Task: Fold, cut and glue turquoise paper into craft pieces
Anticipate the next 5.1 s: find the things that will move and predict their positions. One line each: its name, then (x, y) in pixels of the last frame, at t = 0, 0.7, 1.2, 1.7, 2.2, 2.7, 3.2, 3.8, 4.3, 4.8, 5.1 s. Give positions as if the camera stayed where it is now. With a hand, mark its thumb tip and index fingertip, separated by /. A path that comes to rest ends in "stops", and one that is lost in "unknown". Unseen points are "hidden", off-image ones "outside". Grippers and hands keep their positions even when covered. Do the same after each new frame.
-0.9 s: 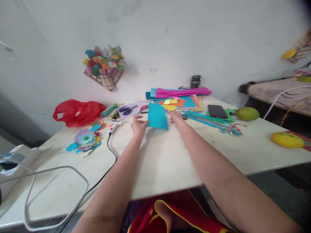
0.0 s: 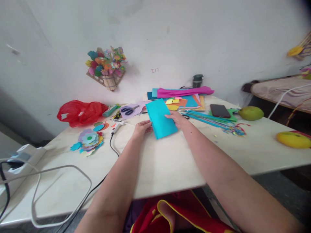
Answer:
turquoise paper sheet: (161, 118) (161, 119) (160, 115) (156, 114) (155, 115) (154, 114) (154, 113) (152, 113) (147, 110) (139, 107) (136, 108)
black-handled scissors: (183, 116) (183, 116) (183, 116) (183, 116) (183, 116) (183, 116) (183, 116) (175, 118) (170, 119) (164, 126) (163, 129)
left hand: (153, 123)/(152, 122) (155, 125)/(152, 125) (155, 123)/(152, 126) (152, 121)/(150, 124) (153, 121)/(151, 124) (153, 120)/(151, 123) (152, 120)/(148, 123) (148, 119)/(146, 122) (143, 117)/(142, 119) (138, 117)/(136, 117) (136, 117)/(135, 117)

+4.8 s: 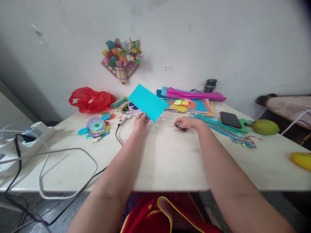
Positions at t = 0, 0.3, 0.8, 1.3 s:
right hand: (175, 130)/(174, 126) (175, 132)/(173, 129) (171, 130)/(172, 129) (166, 128)/(170, 130)

